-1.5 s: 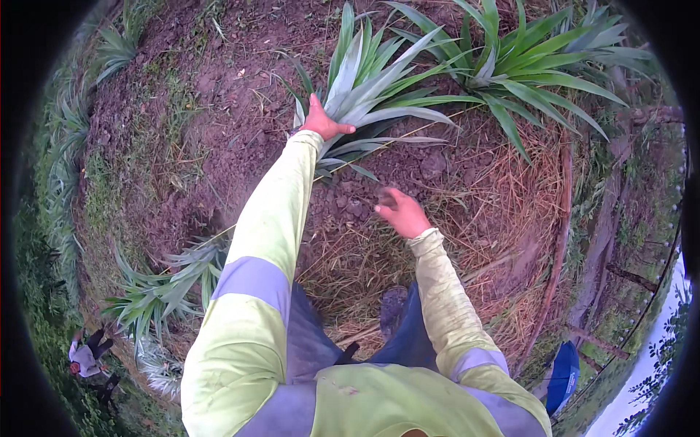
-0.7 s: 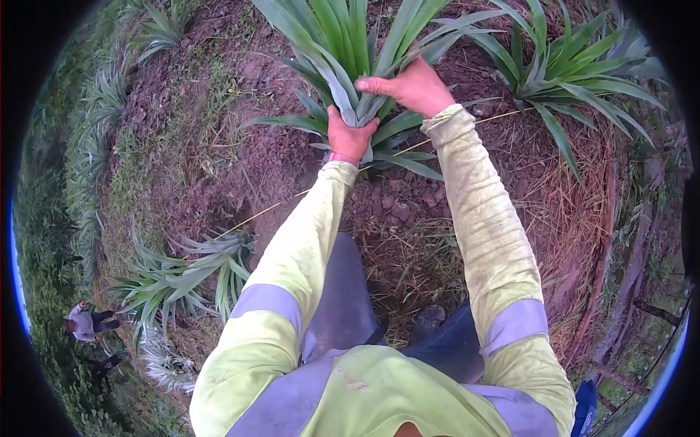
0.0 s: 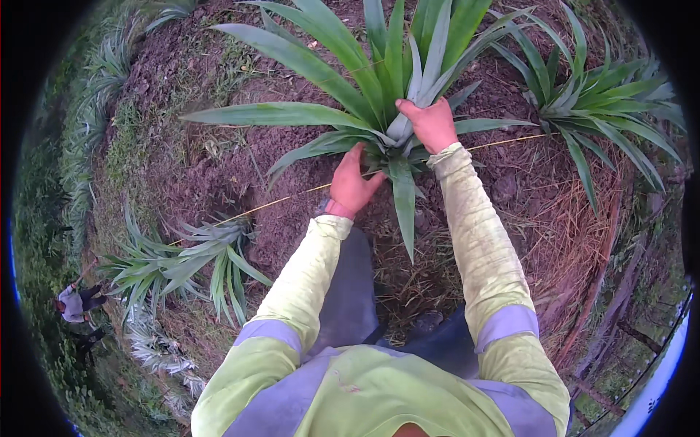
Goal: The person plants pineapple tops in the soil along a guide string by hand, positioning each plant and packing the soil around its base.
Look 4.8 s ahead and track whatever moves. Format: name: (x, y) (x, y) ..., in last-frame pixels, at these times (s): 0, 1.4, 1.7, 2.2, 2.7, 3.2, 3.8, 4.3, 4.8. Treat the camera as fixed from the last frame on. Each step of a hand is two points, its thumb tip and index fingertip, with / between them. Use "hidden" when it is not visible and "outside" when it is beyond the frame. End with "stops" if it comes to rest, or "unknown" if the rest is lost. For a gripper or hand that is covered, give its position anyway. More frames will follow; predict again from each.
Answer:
large green pineapple top: (399, 115) (373, 117) (372, 120) (356, 107) (350, 114) (338, 131) (325, 140) (350, 121) (388, 132)
left hand: (380, 173)/(362, 146) (318, 190)/(309, 168) (369, 194)/(348, 153) (368, 166)/(332, 117) (374, 134)/(355, 111) (370, 145)/(355, 130) (370, 154)/(355, 139) (383, 139)/(371, 125) (402, 153)/(393, 142)
right hand: (395, 102)/(402, 99) (398, 97)/(385, 92) (393, 102)/(379, 93) (378, 107)/(386, 97) (409, 154)/(425, 143) (402, 154)/(425, 147) (399, 105)/(405, 97) (424, 194)/(447, 180) (384, 183)/(411, 166)

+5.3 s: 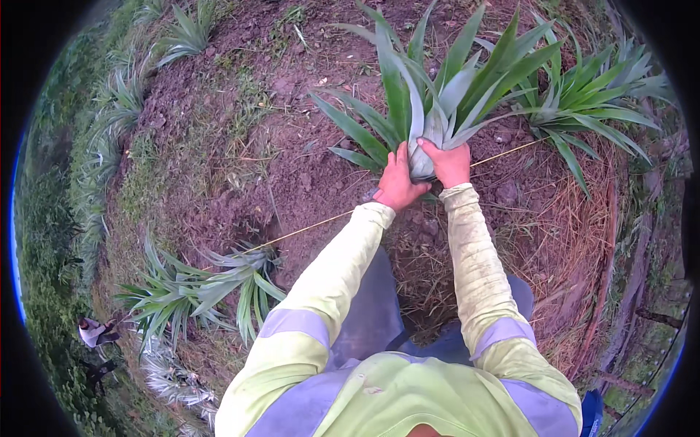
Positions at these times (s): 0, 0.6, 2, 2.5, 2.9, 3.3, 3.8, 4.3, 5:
large green pineapple top: (427, 131) (436, 150) (410, 153) stops
left hand: (428, 186)/(401, 145) (343, 155)/(324, 145) (363, 203)/(354, 179) (310, 276)/(289, 259) (327, 368)/(319, 365) (279, 416)/(280, 414) (232, 424)/(228, 416) (170, 282)/(173, 284) (272, 289)/(257, 266)
right hand: (421, 142)/(434, 130) (443, 149)/(453, 139) (482, 239)/(503, 212) (429, 262)/(433, 220) (429, 267)/(442, 229) (411, 295)/(422, 275) (369, 368)/(377, 355) (373, 407)/(378, 400) (294, 269)/(314, 254)

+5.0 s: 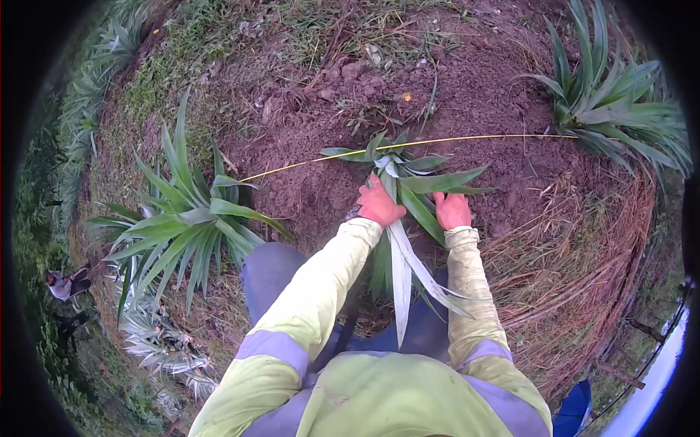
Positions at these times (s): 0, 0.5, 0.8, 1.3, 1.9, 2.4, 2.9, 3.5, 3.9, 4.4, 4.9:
small green pineapple top: (394, 180) (360, 174) (376, 168) (416, 170) (434, 159) (414, 132) (418, 145) (423, 145) (421, 130) (390, 142) (398, 132)
yellow guide string: (421, 142) (421, 142) (421, 142) (421, 142) (380, 149) (366, 122) (261, 167) stops
left hand: (404, 212)/(371, 178) (338, 165)/(349, 161) (363, 153)/(374, 154) (397, 160)/(408, 166) (367, 152)/(367, 150) (360, 126)/(363, 120) (336, 122)/(314, 112) (345, 165)/(324, 160) (401, 178)/(381, 134) (390, 158)/(386, 152) (403, 147)/(396, 135)
right hand: (438, 188)/(463, 174) (415, 211)/(408, 195) (435, 218)/(449, 191) (414, 180)/(426, 172) (458, 151)/(472, 139) (409, 134)/(421, 126) (414, 151)/(420, 140) (418, 149)/(423, 137) (408, 142)/(424, 126) (484, 189)/(509, 188) (427, 189)/(447, 167)

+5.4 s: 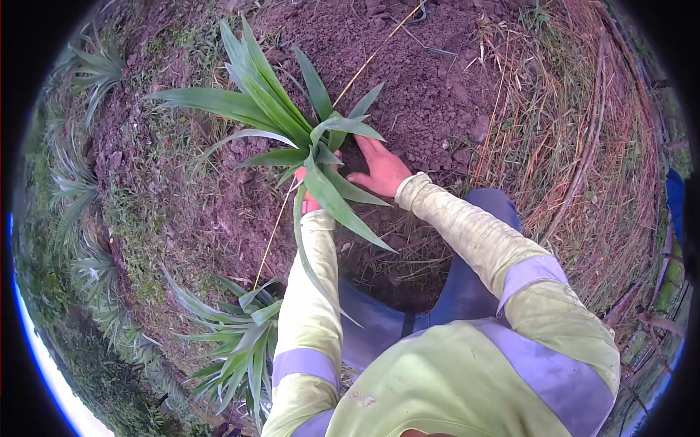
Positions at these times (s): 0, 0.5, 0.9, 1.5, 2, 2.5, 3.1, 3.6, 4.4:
small green pineapple top: (310, 144) (333, 134) (329, 149) stops
long-leaved green pineapple top: (252, 333) (252, 333) (252, 333) (252, 333) (248, 315) (261, 309) (234, 330) (251, 357) (261, 321)
left hand: (338, 154)/(322, 145) (338, 150)/(321, 140) (272, 148)/(256, 135) (289, 281)/(279, 280) (251, 326)/(251, 335) (273, 311)/(264, 308) (274, 328)/(244, 325) (249, 368)/(243, 360) (261, 326)/(250, 320)
right hand: (351, 177)/(358, 133) (329, 172)/(327, 143) (399, 145)/(399, 114) (443, 161)/(429, 137) (296, 277)/(290, 257) (289, 289)/(279, 282) (242, 333)/(225, 316) (262, 341)/(232, 303) (265, 341)/(240, 328)

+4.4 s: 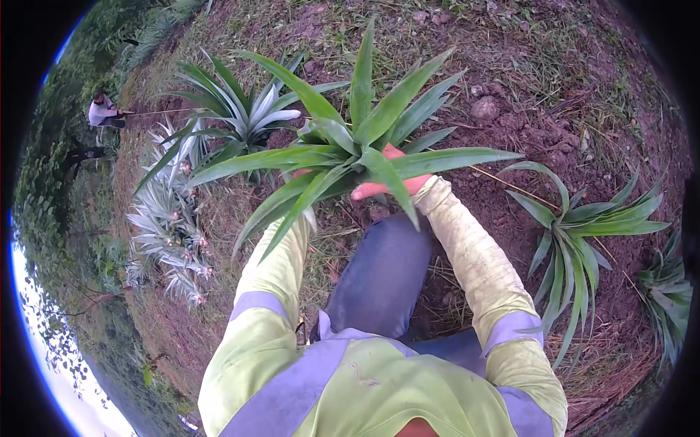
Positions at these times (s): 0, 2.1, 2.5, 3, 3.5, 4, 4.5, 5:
long-leaved green pineapple top: (355, 158) (359, 142) (360, 144) (353, 153) (343, 152) (360, 152) stops
left hand: (339, 156)/(339, 136) (359, 173)/(352, 155) (366, 192)/(358, 177) (356, 164)/(343, 152) (350, 185)/(344, 168) (359, 184)/(357, 165) (308, 156)/(298, 140) (359, 172)/(352, 151)
right hand: (355, 182)/(356, 138) (351, 153)/(357, 135) (346, 173)/(356, 139) (418, 194)/(456, 184) (383, 191)/(395, 168) (382, 185)/(387, 165) (381, 186)/(384, 168) (372, 189)/(376, 171)

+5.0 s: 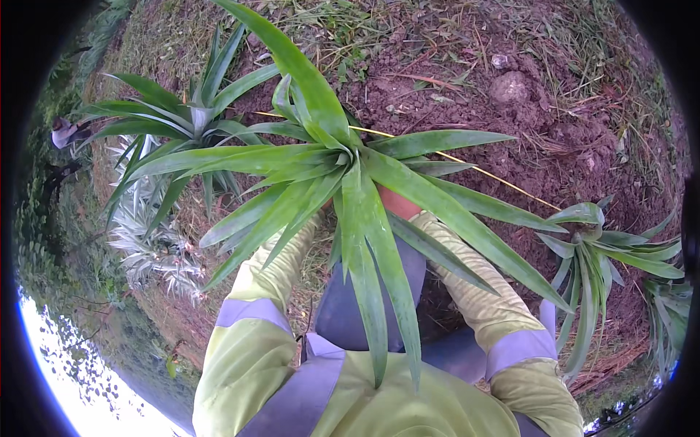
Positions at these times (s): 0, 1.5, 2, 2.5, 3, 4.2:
left hand: (350, 164)/(339, 138) (226, 355)/(225, 334) (218, 366)/(223, 363) (174, 311)/(182, 301) (163, 299)/(170, 292) (174, 373)/(177, 368)
right hand: (368, 189)/(371, 164) (475, 409)/(476, 404) outside unknown

